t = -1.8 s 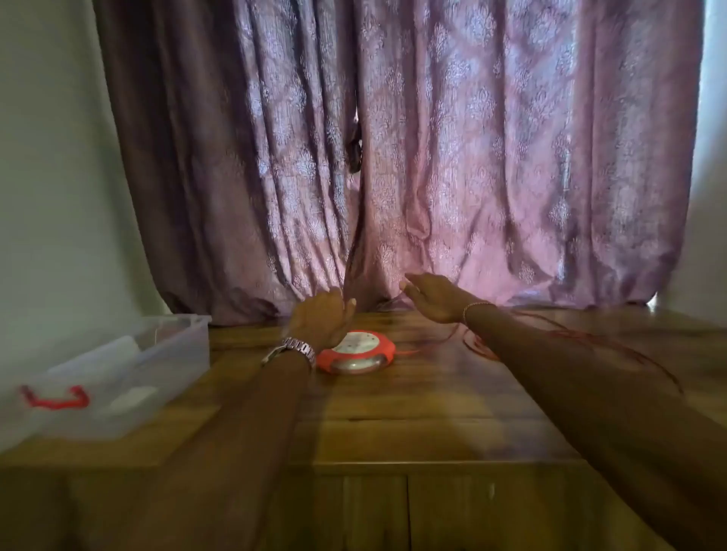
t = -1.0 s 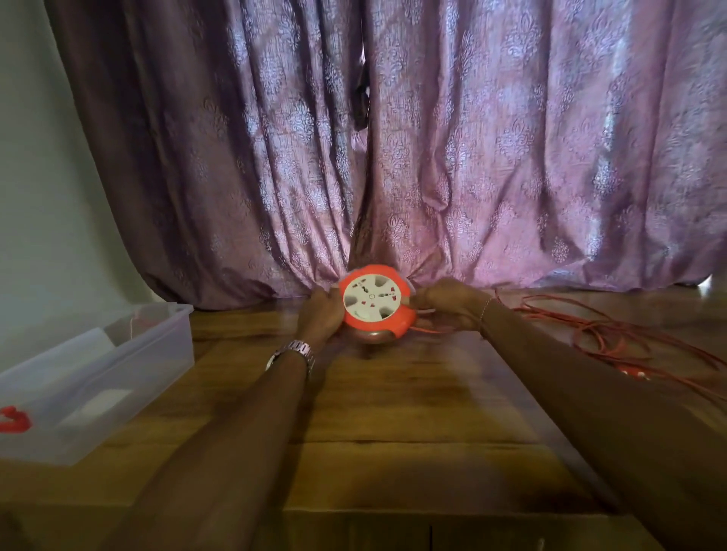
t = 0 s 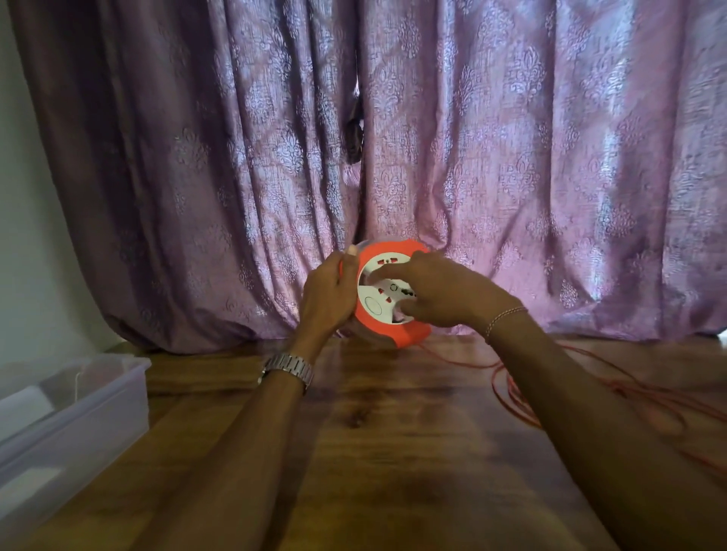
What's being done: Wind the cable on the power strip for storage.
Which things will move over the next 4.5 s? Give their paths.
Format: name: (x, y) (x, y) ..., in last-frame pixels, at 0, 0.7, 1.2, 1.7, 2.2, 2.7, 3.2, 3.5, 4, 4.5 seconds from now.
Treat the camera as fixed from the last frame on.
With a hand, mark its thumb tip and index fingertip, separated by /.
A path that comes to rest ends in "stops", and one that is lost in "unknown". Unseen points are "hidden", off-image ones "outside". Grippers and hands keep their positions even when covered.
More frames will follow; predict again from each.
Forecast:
orange and white power strip reel: (393, 291) (401, 270) (398, 269) (395, 269) (397, 266) (397, 264) (398, 267) (397, 266) (400, 267) (397, 252)
orange power cable: (545, 393) (535, 394) (527, 394) (528, 395) (528, 394) (520, 393) (528, 397) (530, 395) stops
left hand: (352, 247)/(354, 277) (355, 225)/(353, 257) (352, 221)/(354, 254) (349, 224)/(352, 255) (351, 218)/(353, 249) (349, 219)/(350, 253) (357, 220)/(357, 255) (353, 220)/(354, 256) (350, 218)/(351, 249) (345, 221)/(353, 244)
right hand: (397, 309)/(366, 276) (396, 257)/(401, 238) (404, 287)/(366, 265) (388, 266)/(396, 242) (409, 279)/(368, 261) (377, 270)/(396, 230) (408, 287)/(371, 271) (387, 285)/(378, 232) (416, 248)/(426, 239) (417, 237)/(439, 213)

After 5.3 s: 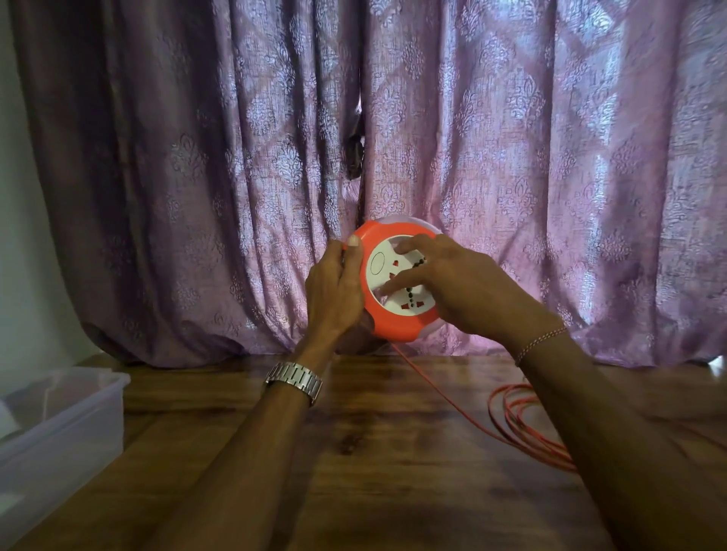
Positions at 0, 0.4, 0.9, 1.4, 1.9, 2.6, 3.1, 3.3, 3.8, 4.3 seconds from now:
right hand: (421, 296)/(377, 286) (383, 287)/(400, 241) (430, 299)/(378, 293) (387, 282)/(405, 242) (425, 294)/(380, 286) (427, 275)/(397, 272) (407, 296)/(380, 256) (387, 284)/(399, 235) (433, 302)/(380, 290) (387, 282)/(401, 241)

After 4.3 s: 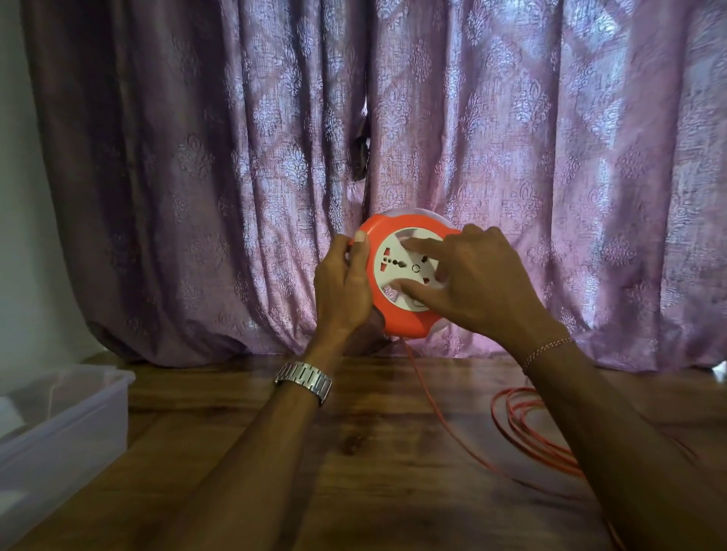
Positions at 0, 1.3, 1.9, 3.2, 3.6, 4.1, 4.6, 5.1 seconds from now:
right hand: (393, 283)/(406, 242) (440, 295)/(399, 294) (391, 282)/(414, 240) (415, 275)/(401, 259) (431, 289)/(383, 279) (401, 281)/(410, 238) (440, 298)/(387, 290) (391, 289)/(407, 238)

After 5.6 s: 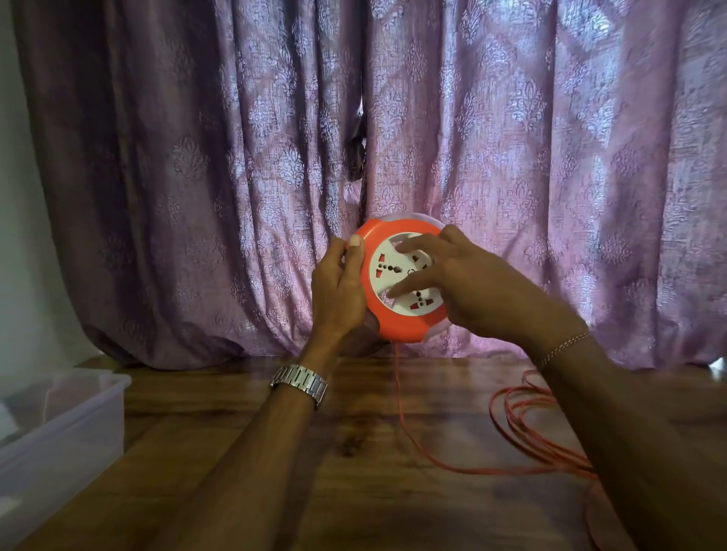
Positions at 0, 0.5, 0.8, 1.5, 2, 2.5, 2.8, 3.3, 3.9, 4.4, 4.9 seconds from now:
right hand: (438, 295)/(388, 291) (391, 280)/(402, 236) (421, 282)/(397, 269) (384, 288)/(398, 236) (432, 293)/(390, 294) (419, 297)/(382, 264) (383, 286)/(404, 237) (433, 294)/(379, 281) (386, 282)/(406, 236) (425, 287)/(385, 278) (394, 282)/(406, 241)

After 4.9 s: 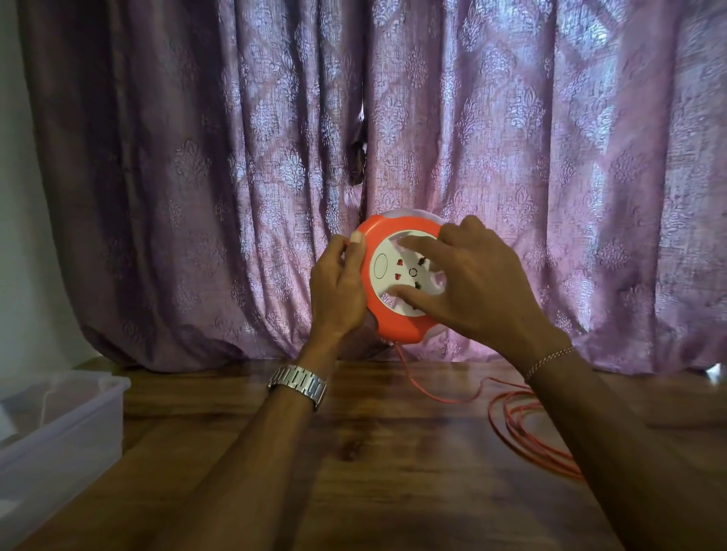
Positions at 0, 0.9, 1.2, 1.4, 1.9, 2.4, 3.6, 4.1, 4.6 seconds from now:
orange power cable: (529, 429) (526, 431) (531, 432) (532, 433) (524, 438) (533, 443) (530, 453) stops
right hand: (395, 286)/(406, 246) (388, 289)/(407, 241) (419, 283)/(405, 270) (435, 302)/(383, 288) (388, 279)/(414, 238) (434, 294)/(385, 281) (429, 295)/(385, 273) (425, 285)/(401, 274) (419, 300)/(388, 262)

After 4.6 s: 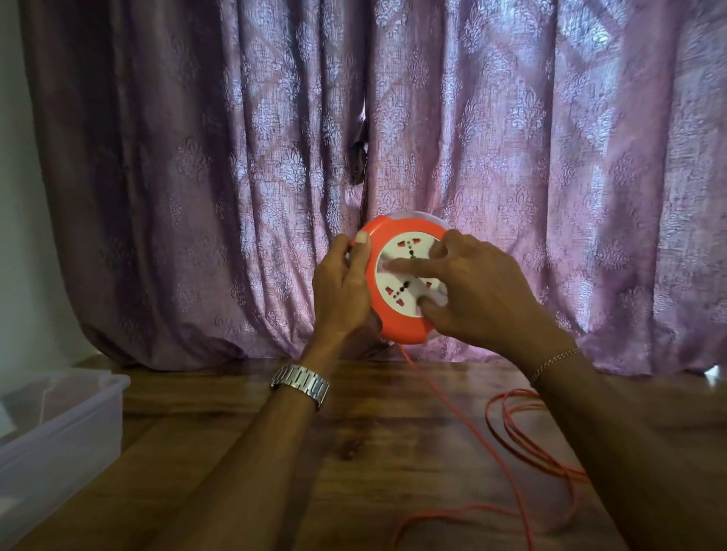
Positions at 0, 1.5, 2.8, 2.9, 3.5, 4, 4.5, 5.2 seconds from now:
orange power cable: (529, 453) (524, 452) (523, 448) (524, 449) (520, 434) stops
right hand: (420, 300)/(389, 262) (392, 289)/(410, 242) (396, 285)/(413, 246) (414, 286)/(410, 274) (410, 299)/(396, 253) (430, 288)/(399, 279) (408, 299)/(395, 252) (438, 303)/(389, 292)

